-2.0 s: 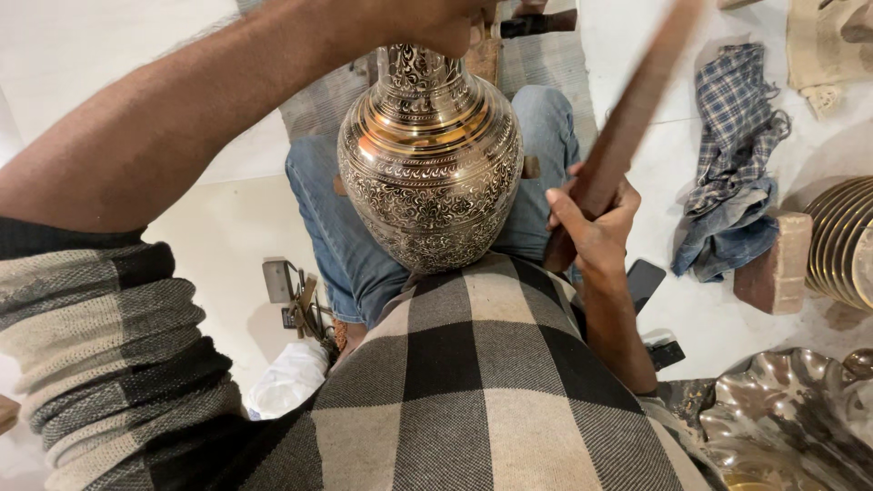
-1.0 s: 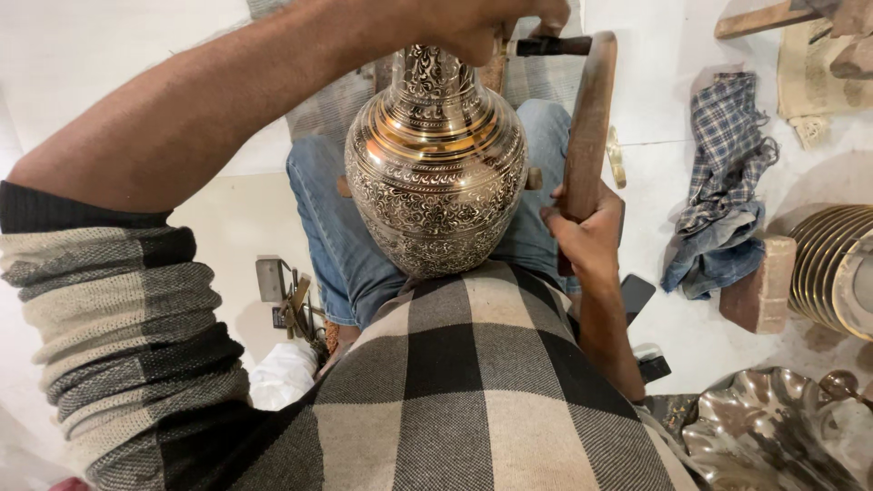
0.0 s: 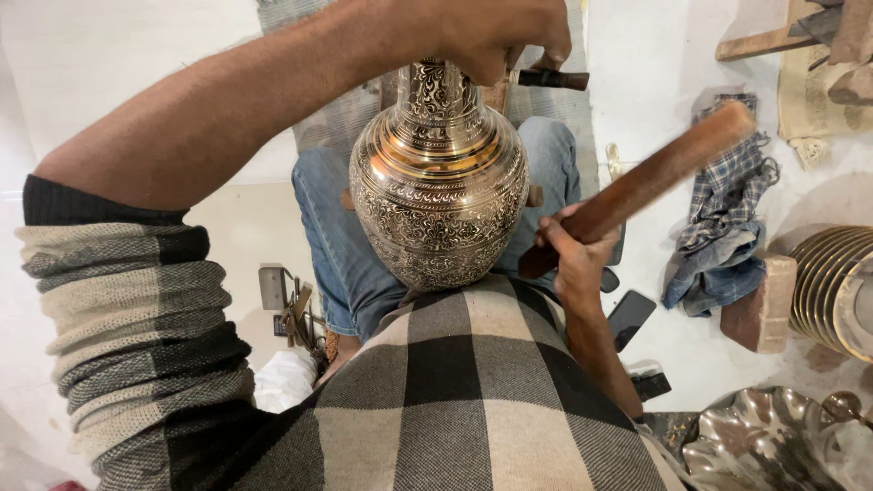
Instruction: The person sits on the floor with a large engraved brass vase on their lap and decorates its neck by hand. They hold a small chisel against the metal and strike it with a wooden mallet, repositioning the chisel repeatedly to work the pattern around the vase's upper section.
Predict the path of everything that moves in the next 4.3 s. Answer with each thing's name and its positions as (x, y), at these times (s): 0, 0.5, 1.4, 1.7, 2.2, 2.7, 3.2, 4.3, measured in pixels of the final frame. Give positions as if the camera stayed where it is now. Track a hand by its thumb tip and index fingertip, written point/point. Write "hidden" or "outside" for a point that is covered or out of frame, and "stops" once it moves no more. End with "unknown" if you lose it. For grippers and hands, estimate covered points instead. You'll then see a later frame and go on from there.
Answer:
flat wooden mallet stick: (638, 188) (579, 177) (599, 185) (573, 177) (590, 181) (595, 193) (541, 200) (583, 226)
small dark-handled chisel: (544, 79) (543, 84) (545, 77) (542, 81) (543, 80) (352, 9) (342, 74) (352, 32)
left hand: (501, 65)/(556, 48) (496, 74)/(552, 51) (501, 61)/(561, 40) (496, 78)/(556, 49) (495, 82)/(554, 47) (390, 47)/(375, 16) (377, 102)/(360, 76) (385, 68)/(374, 27)
right hand: (544, 223)/(557, 215) (540, 229)/(554, 221) (528, 230)/(544, 216) (532, 227)/(547, 217) (533, 223)/(553, 214) (548, 222)/(555, 217) (534, 207)/(511, 175) (541, 256)/(547, 237)

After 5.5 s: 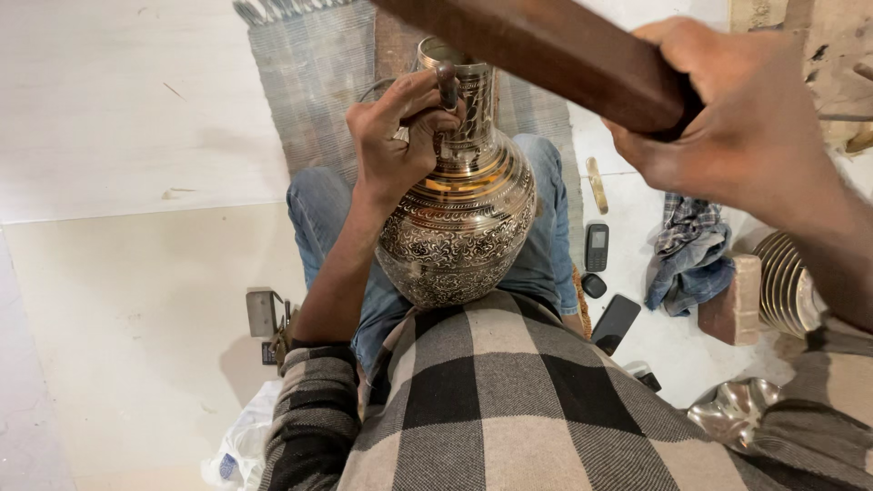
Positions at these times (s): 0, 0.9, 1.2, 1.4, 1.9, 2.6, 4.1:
flat wooden mallet stick: (525, 44) (467, 46) (462, 45) (470, 27) (509, 17) (509, 25) (607, 147)
small dark-handled chisel: (449, 90) (462, 96) (464, 94) (472, 89) (470, 85) (467, 88) (268, 240)
left hand: (435, 99)/(443, 69) (436, 103)/(454, 73) (434, 104)/(452, 70) (434, 108)/(456, 68) (435, 109)/(458, 72) (439, 105)/(455, 77) (296, 231)/(279, 229)
right hand: (613, 139)/(618, 65) (622, 107)/(640, 69) (618, 113)/(628, 58) (614, 107)/(627, 50) (619, 99)/(636, 52) (611, 121)/(624, 78) (563, 219)/(576, 206)

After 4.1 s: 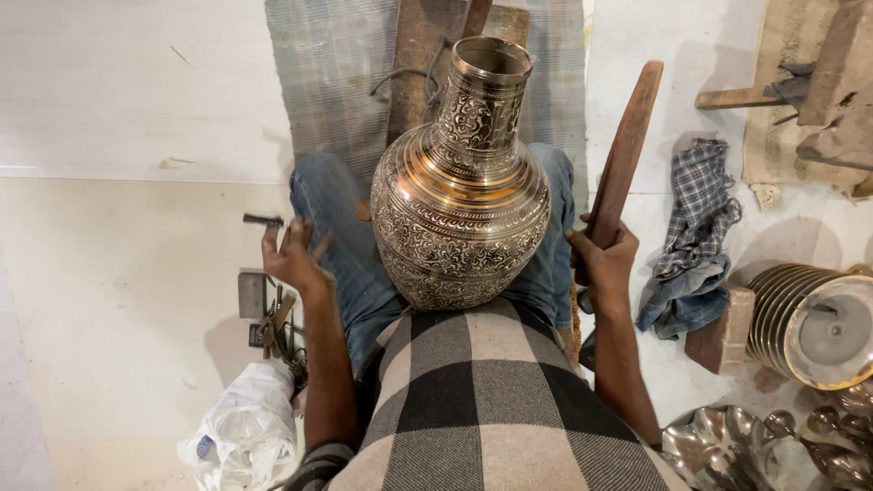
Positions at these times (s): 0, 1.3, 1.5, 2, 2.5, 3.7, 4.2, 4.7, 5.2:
flat wooden mallet stick: (621, 166) (611, 61) (518, 70) (447, 20) (472, 56) (478, 35) (499, 37) (584, 35) (605, 66)
small dark-handled chisel: (267, 221) (475, 93) (474, 94) (473, 98) hidden hidden (486, 99) (497, 93) (469, 83)
left hand: (297, 215)/(280, 211) (456, 113)/(464, 77) (455, 107)/(466, 78) (459, 102)/(470, 75) (460, 103)/(473, 73) (456, 118)/(474, 88) (456, 116)/(475, 90) (456, 122)/(482, 75) (465, 90)/(474, 62)
right hand: (568, 233)/(583, 221) (635, 144)/(668, 114) (661, 152)/(688, 105) (617, 122)/(646, 86) (630, 111)/(660, 84) (645, 123)/(658, 90) (648, 116)/(672, 76) (626, 119)/(641, 65) (574, 162)/(591, 136)

